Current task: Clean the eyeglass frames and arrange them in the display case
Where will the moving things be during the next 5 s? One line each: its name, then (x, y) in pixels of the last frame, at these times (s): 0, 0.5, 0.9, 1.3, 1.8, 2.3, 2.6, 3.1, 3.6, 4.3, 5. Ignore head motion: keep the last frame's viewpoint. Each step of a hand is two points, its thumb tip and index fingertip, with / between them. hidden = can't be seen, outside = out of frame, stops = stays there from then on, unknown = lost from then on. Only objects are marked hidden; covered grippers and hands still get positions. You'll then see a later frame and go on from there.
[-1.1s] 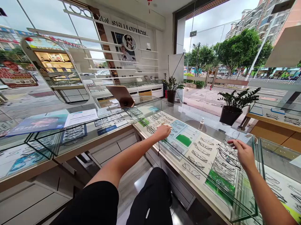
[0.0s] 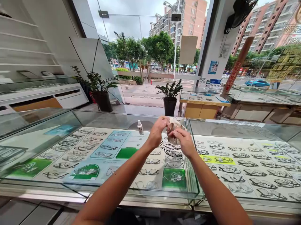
beige cleaning cloth: (173, 131) (164, 133) (171, 128) (170, 131) (173, 130) (173, 128) (173, 126) (173, 136) (171, 140) (169, 139) (168, 138)
clear thin-framed eyeglasses: (171, 129) (168, 130) (167, 130) (166, 132) (167, 130) (168, 129) (168, 128) (179, 124) (173, 130) (173, 128) (172, 128)
left hand: (167, 120)/(169, 131) (170, 126)/(166, 124) (169, 127)/(171, 129) (165, 123)/(169, 131) (170, 127)/(169, 129) (170, 128)/(171, 127) (165, 121)/(170, 126) (171, 128)/(174, 136) (177, 134)/(177, 135) (174, 130)/(175, 132) (170, 126)/(170, 135)
right hand: (173, 130)/(169, 137) (169, 134)/(165, 141) (168, 134)/(164, 140) (166, 137)/(162, 143) (167, 135)/(166, 139) (170, 134)/(168, 137) (169, 134)/(167, 136) (182, 124)/(178, 125) (175, 128)/(170, 128) (176, 128)/(171, 126) (172, 130)/(171, 129)

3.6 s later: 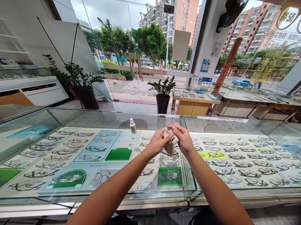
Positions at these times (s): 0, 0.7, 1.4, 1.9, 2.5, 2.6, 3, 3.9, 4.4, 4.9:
beige cleaning cloth: (170, 140) (169, 139) (167, 139) (144, 134) (140, 137) stops
clear thin-framed eyeglasses: (171, 129) (171, 127) (169, 127) (180, 120) (175, 123) (174, 124) (170, 126) (165, 122) stops
left hand: (175, 134)/(175, 134) (172, 129)/(172, 131) (167, 125)/(167, 135) (139, 114)/(149, 117) (157, 123)/(150, 116) (163, 126)/(154, 113) (171, 132)/(165, 120) (163, 124)/(151, 117) (163, 125)/(150, 118) (164, 124)/(154, 117)
right hand: (172, 127)/(168, 127) (174, 127)/(168, 125) (170, 129)/(168, 128) (181, 123)/(179, 124) (178, 125)/(178, 127) (178, 126)/(177, 129) (175, 130)/(175, 133) (173, 128)/(180, 120) (173, 128)/(178, 120) (174, 126)/(181, 118)

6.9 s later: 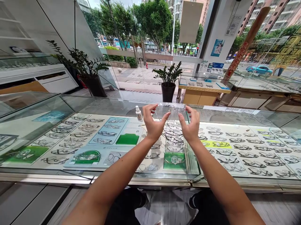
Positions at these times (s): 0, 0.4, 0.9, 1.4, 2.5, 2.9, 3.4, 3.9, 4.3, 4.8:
clear thin-framed eyeglasses: (172, 109) (172, 110) (173, 109) (174, 110) (176, 111) (177, 113) (175, 113) (169, 112) (167, 109) (176, 132)
black-framed eyeglasses: (174, 139) (174, 139) (174, 139) (174, 139) (174, 139) (174, 139) (174, 139) (174, 139) (174, 139) (180, 134)
left hand: (170, 113)/(158, 104) (171, 114)/(159, 106) (170, 112)/(160, 104) (172, 116)/(163, 106) (175, 118)/(170, 105) (175, 118)/(171, 103) (176, 116)/(175, 117) (169, 111)/(167, 113) (166, 109)/(165, 112) (174, 135)/(171, 137)
right hand: (180, 114)/(184, 107) (181, 115)/(185, 105) (182, 114)/(188, 106) (191, 108)/(188, 107) (180, 114)/(179, 116) (179, 115)/(178, 117) (177, 116)/(175, 117) (173, 122)/(172, 119) (173, 135)/(173, 137) (175, 132)/(176, 134)

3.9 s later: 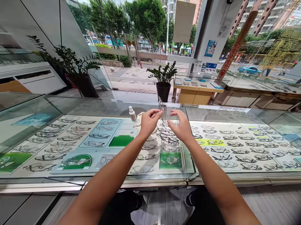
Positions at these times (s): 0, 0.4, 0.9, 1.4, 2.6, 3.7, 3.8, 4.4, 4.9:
clear thin-framed eyeglasses: (163, 112) (160, 109) (171, 133) (172, 135) (169, 124) (166, 126) stops
black-framed eyeglasses: (168, 138) (168, 138) (175, 134) (172, 125) (173, 115) (169, 119) (168, 119) (170, 123) (167, 118)
left hand: (163, 112)/(162, 113) (160, 110)/(159, 112) (169, 135)/(165, 137) (169, 139)/(168, 141) (171, 120)/(171, 128) (169, 116)/(167, 120) (168, 117)/(167, 120) (156, 112)/(153, 116) (166, 117)/(166, 116)
right hand: (168, 122)/(167, 119) (168, 135)/(168, 138) (170, 132)/(171, 134) (170, 126)/(170, 127) (176, 115)/(175, 118) (171, 118)/(171, 120) (172, 118)/(172, 120) (175, 122)/(178, 124) (173, 119)/(175, 121)

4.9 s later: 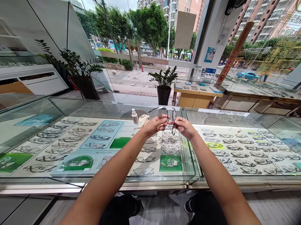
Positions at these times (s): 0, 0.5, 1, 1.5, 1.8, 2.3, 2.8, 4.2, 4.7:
small white spray bottle: (135, 116) (135, 116) (134, 115) (134, 114) (148, 109) (158, 119) (158, 120) (157, 120) (163, 126)
black-framed eyeglasses: (171, 119) (179, 117) (182, 115) (183, 115) (180, 118) (170, 119) (167, 121) (168, 121) (173, 118)
left hand: (168, 119)/(168, 119) (165, 116)/(163, 118) (143, 110)/(138, 107) (140, 113)/(137, 112) (153, 109)/(151, 111) (158, 111)/(158, 125) (164, 115)/(156, 126) (164, 116)/(156, 127) (173, 126)/(160, 130)
right hand: (175, 121)/(176, 123) (182, 115)/(183, 116) (186, 114)/(187, 115) (186, 113)/(186, 114) (179, 115)/(180, 116) (169, 122)/(170, 122) (166, 124)/(167, 125) (167, 123)/(168, 125) (171, 120)/(171, 121)

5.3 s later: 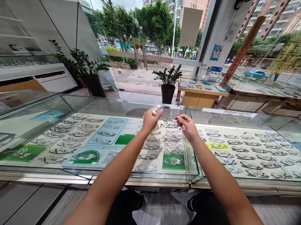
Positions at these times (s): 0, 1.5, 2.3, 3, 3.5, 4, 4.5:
small white spray bottle: (156, 111) (134, 113) stops
beige cleaning cloth: (154, 127) (153, 124) (167, 115) (174, 117) (174, 116) (174, 118) (174, 119)
black-framed eyeglasses: (178, 120) (179, 118) (176, 118) (172, 120) stops
left hand: (162, 111)/(157, 116) (149, 112)/(148, 109) (165, 106)/(163, 108) (174, 115)/(175, 115) (173, 115)/(173, 114) (174, 115)/(172, 116) (172, 114)/(172, 116)
right hand: (178, 117)/(177, 119) (178, 117)/(178, 118) (176, 118)/(176, 119) (172, 122)/(172, 122) stops

